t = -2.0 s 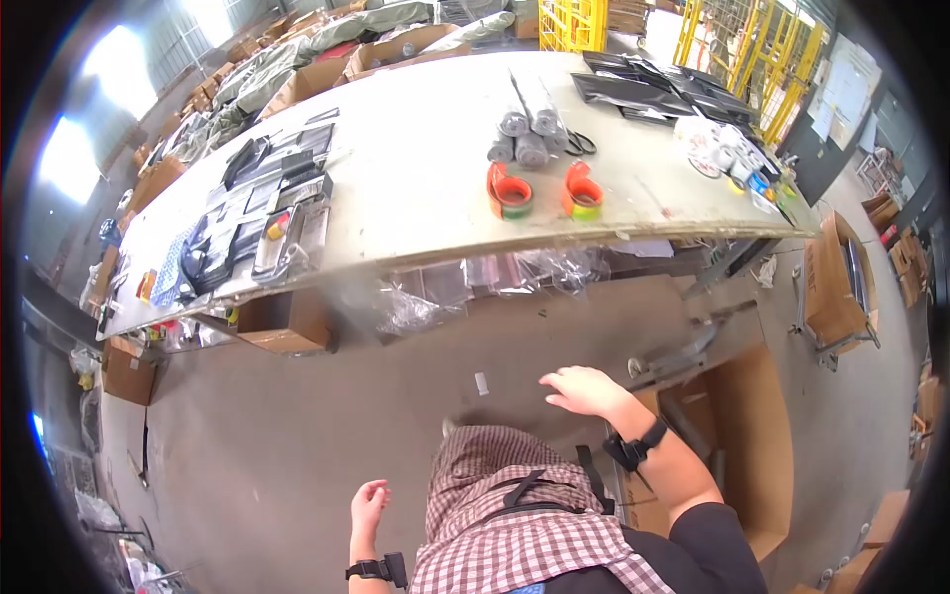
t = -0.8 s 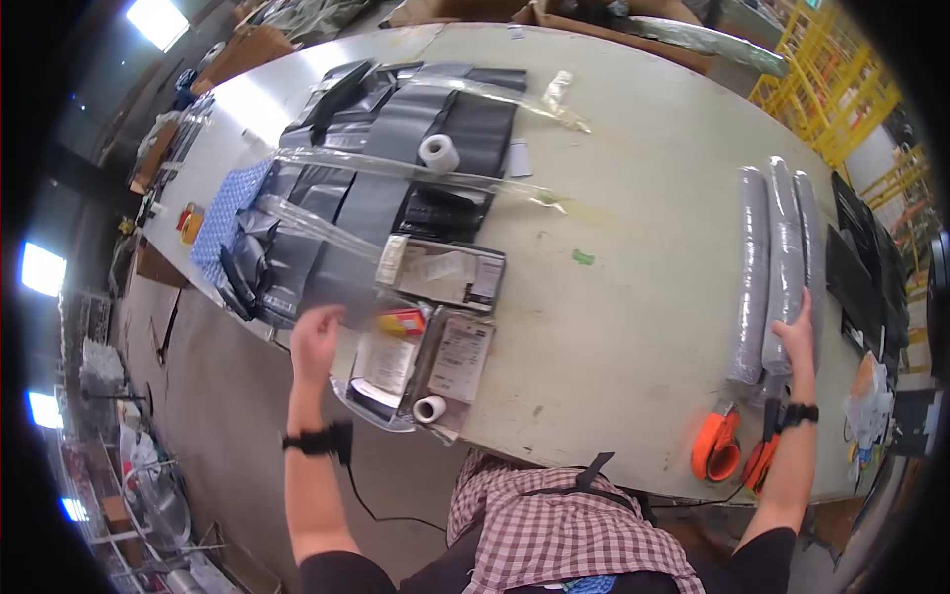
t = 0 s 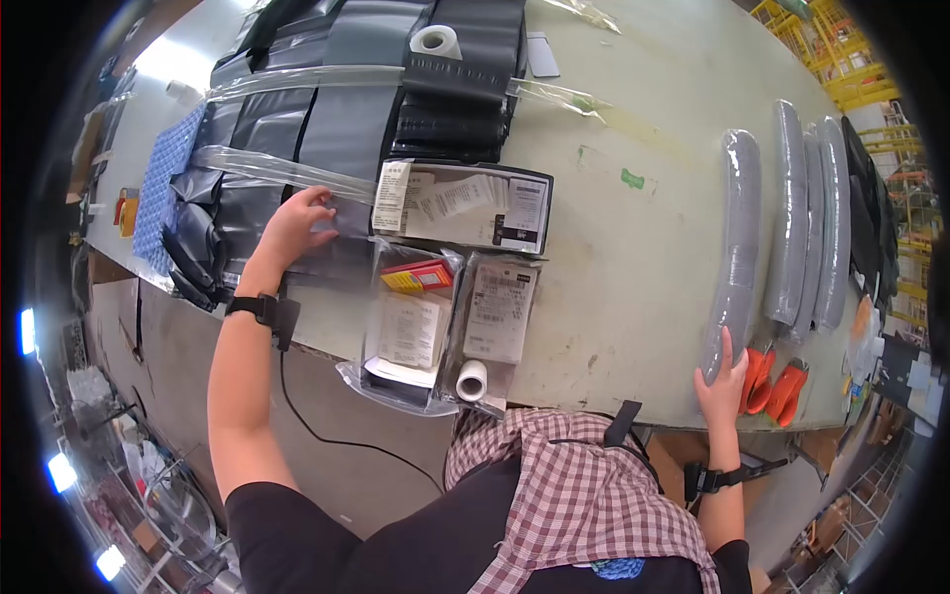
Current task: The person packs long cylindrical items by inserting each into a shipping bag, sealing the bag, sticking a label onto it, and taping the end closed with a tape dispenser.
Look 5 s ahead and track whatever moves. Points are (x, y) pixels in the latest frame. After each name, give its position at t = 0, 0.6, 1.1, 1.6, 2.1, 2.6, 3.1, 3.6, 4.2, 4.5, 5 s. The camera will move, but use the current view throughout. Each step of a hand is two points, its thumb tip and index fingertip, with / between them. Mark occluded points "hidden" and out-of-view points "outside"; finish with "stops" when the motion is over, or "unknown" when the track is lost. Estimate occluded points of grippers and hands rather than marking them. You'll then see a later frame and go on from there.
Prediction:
gray plastic-wrapped roll: (736, 249) (737, 255) (757, 253) (757, 253) (757, 253) (758, 381) (737, 404) (709, 340) (650, 319) (636, 317) (632, 413)
gray shipping bag: (347, 126) (352, 119) (339, 137) outside (656, 244) (692, 180) (735, 165) (708, 110) (715, 137) (705, 132) (684, 236)
left hand: (329, 234)/(331, 215) (326, 228)/(330, 216) (307, 226)/(300, 207) outside (555, 486)/(595, 463) (665, 280)/(685, 259) (732, 296)/(740, 292) (659, 224)/(656, 219) (664, 209)/(654, 211) (634, 210)/(630, 211) (594, 384)/(595, 380)
right hand: (703, 371)/(729, 328) (700, 371)/(727, 332) (714, 375)/(737, 336) (421, 298)/(377, 367) (725, 127)/(757, 77) (723, 445)/(762, 398) (710, 486)/(736, 449) (695, 381)/(712, 338) (701, 228)/(694, 221) (697, 227)/(692, 226) (659, 399)/(657, 394)

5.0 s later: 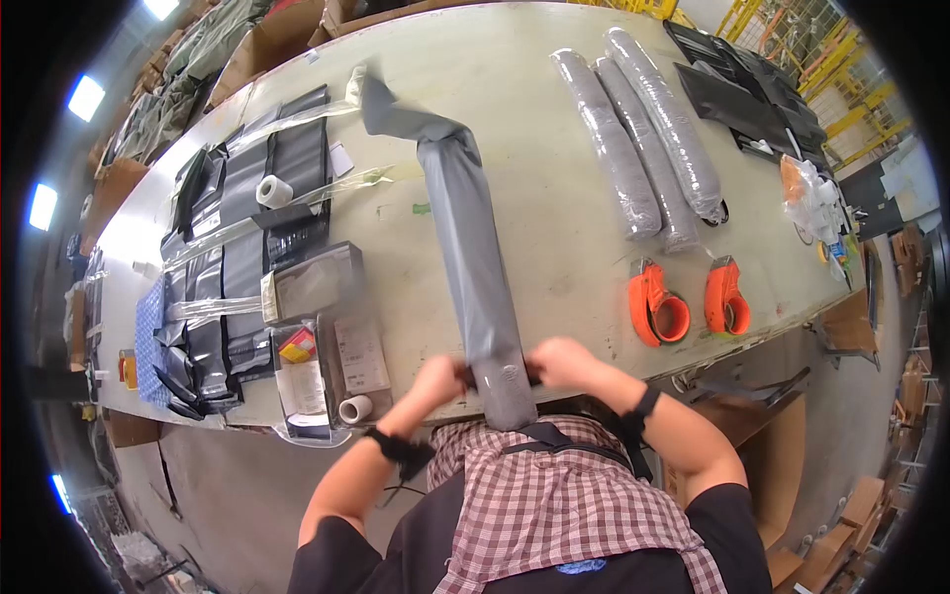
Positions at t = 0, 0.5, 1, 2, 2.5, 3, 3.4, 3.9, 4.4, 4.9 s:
gray shipping bag: (466, 223) (484, 216) (482, 226) (478, 202) (462, 207) (476, 206) (474, 209) (475, 194) (470, 201) (469, 208)
small white paper slip: hidden hidden hidden hidden hidden hidden (308, 282) (536, 351) (522, 330) (509, 309)
left hand: (463, 383)/(467, 380) (483, 361)/(480, 355) (498, 350)/(496, 350) (486, 352)/(478, 355) (308, 294)/(303, 287) (307, 297)/(301, 284) (303, 293)/(301, 285) (506, 329)/(500, 277) (476, 336)/(475, 334) (506, 367)/(523, 347)
right hand: (536, 372)/(535, 369) (559, 349)/(567, 345) (513, 358)/(515, 345) (488, 320)/(497, 307) (526, 357)/(516, 358) (523, 365)/(512, 350) (518, 379)/(505, 364) (544, 361)/(546, 373) (489, 318)/(491, 316) (521, 337)/(522, 349)

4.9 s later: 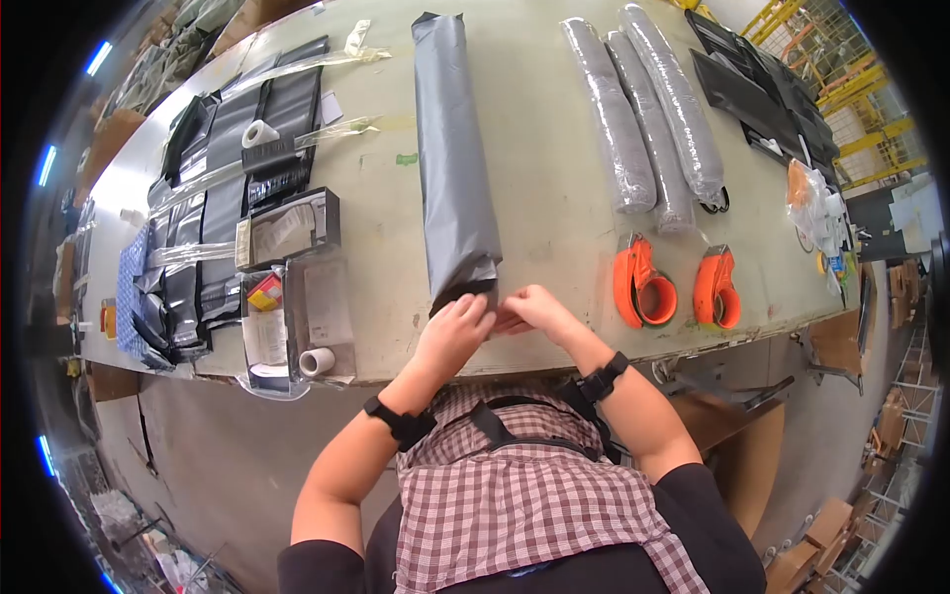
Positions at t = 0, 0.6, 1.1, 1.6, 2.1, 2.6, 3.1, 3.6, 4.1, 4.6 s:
gray shipping bag: (453, 160) (461, 167) (463, 167) (464, 169) (462, 167) (464, 167) (451, 171) (456, 235) stops
white shipping label: (327, 303) (327, 303) (327, 303) (327, 303) (327, 303) (327, 303) (327, 303) (325, 290) (312, 273) (453, 270)
left hand: (474, 330)/(493, 310) (493, 319)/(489, 304) (485, 376)/(489, 366) (401, 333)/(430, 298) (468, 320)/(493, 283) (445, 250)/(441, 258) (505, 300)/(448, 245) (337, 299)/(331, 305) (322, 282)/(318, 293) (438, 331)/(441, 328)
right hand: (494, 299)/(494, 313) (508, 308)/(501, 323) (508, 293)/(506, 314) (521, 296)/(510, 281) (513, 248)/(513, 241) (504, 228)/(512, 243) (473, 244)/(488, 194) (487, 325)/(477, 279) (470, 328)/(459, 301) (469, 255)/(484, 267)

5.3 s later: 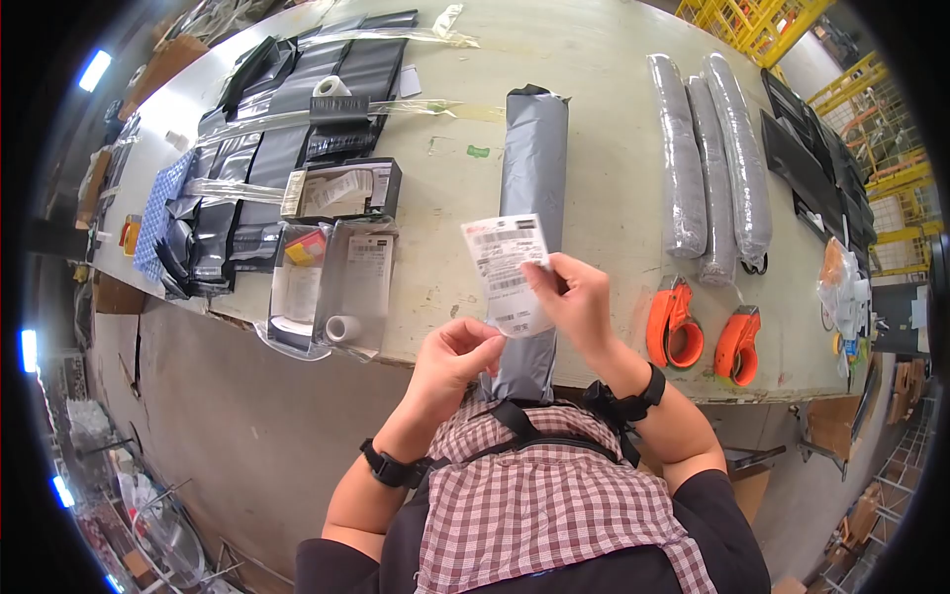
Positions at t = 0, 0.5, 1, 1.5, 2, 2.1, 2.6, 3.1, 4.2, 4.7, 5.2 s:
gray shipping bag: (531, 205) (531, 205) (531, 205) (531, 205) (534, 244) (540, 248) (557, 320) (521, 311) (487, 303) (523, 297) (583, 238)
white shipping label: (509, 275) (507, 294) (466, 303) (546, 225) (549, 219) (550, 228) (550, 326) (521, 306) hidden hidden hidden
orange tape dispenser: (672, 325) (672, 325) (672, 325) (672, 325) (672, 325) (672, 325) (580, 422) (567, 433) (541, 424) (674, 351) (673, 334)
left hand: (500, 341)/(497, 342) (505, 347)/(501, 344) (482, 354)/(477, 352) (338, 514)/(334, 509) (556, 238)/(544, 182) (558, 257)/(551, 195) (564, 396)/(563, 356) (412, 388)/(415, 387) (462, 433)/(438, 397) (489, 419)/(501, 398) (496, 426)/(509, 377)
right hand: (527, 271)/(546, 283) (512, 329)/(507, 326) (500, 337)/(496, 338) (585, 249)/(564, 227) (568, 332)/(561, 306) (637, 340)/(643, 331) (602, 462)/(609, 446) (579, 447)/(593, 449) (546, 437)/(568, 433) (655, 374)/(671, 372) (577, 378)/(587, 333)

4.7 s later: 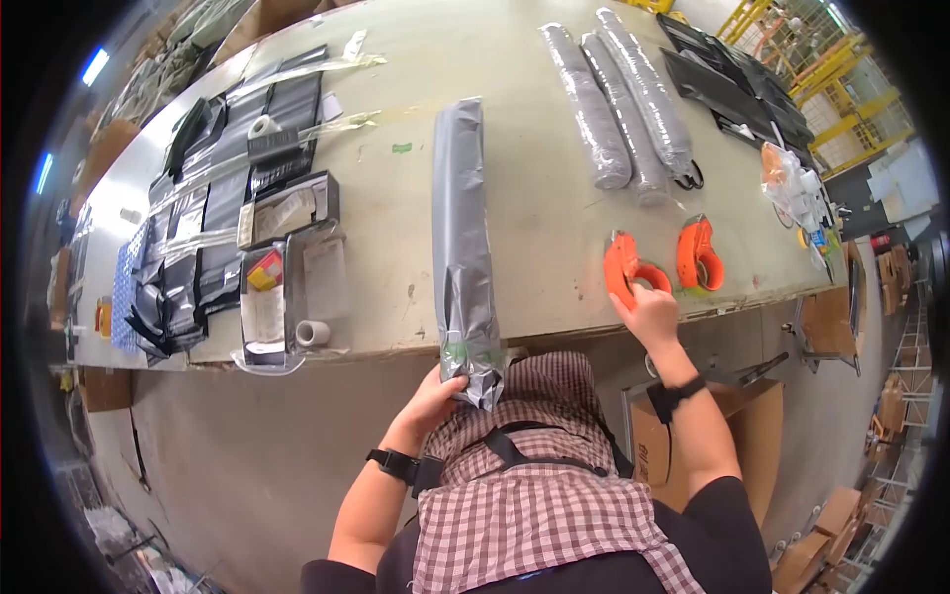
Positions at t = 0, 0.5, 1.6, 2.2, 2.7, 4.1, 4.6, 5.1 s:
gray shipping bag: (465, 249) (498, 182) hidden hidden hidden hidden hidden hidden
gray plastic-wrapped roll: (588, 107) (588, 107) (520, 204) (448, 154) (448, 154) (473, 193) (444, 254) hidden
gray shipping bag: hidden hidden (224, 194) (138, 277) (418, 170) (428, 78) (412, 90) (459, 146)
left hand: (466, 378)/(475, 360) (471, 377)/(474, 332) (220, 269)/(220, 255) (175, 530)/(175, 524) (399, 300)/(411, 263) (413, 153)/(415, 157) (401, 192)/(406, 188) (449, 275)/(439, 278)
right hand: (618, 295)/(634, 290) (532, 301)/(534, 266) (543, 292)/(535, 220) (208, 250)/(203, 291) (447, 79)/(484, 64) (483, 282)/(480, 226) (464, 188)/(465, 188) (518, 269)/(519, 268)

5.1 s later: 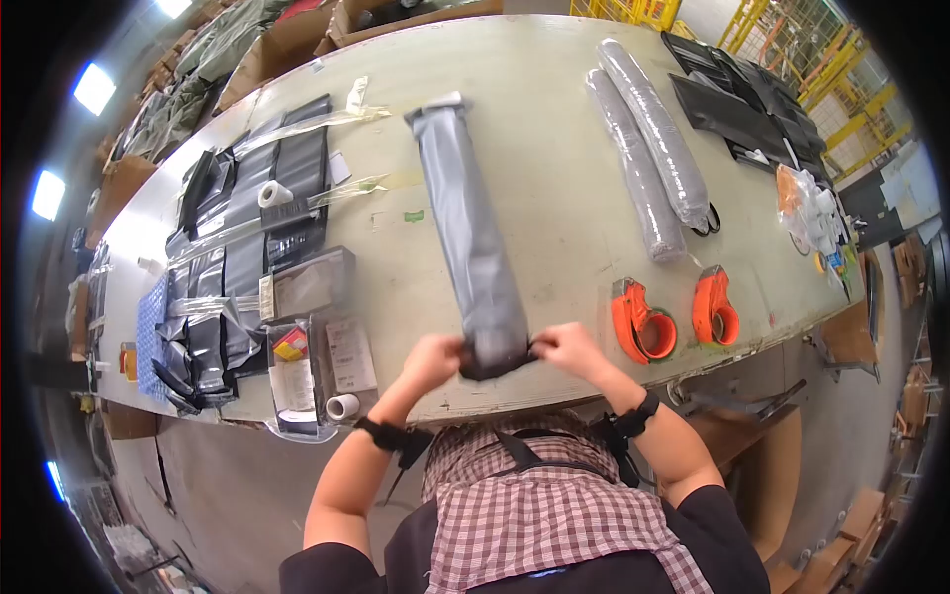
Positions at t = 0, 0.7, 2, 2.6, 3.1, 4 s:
left hand: (469, 358)/(460, 359) (519, 395)/(521, 385) (504, 395)/(492, 401) (436, 398)/(430, 399) (297, 361)/(287, 361) (299, 290)/(292, 289)
right hand: (535, 348)/(537, 345) (501, 316)/(540, 272) (502, 364)/(498, 353) (527, 373)/(539, 362) (531, 390)/(545, 384) (537, 397)/(546, 395)

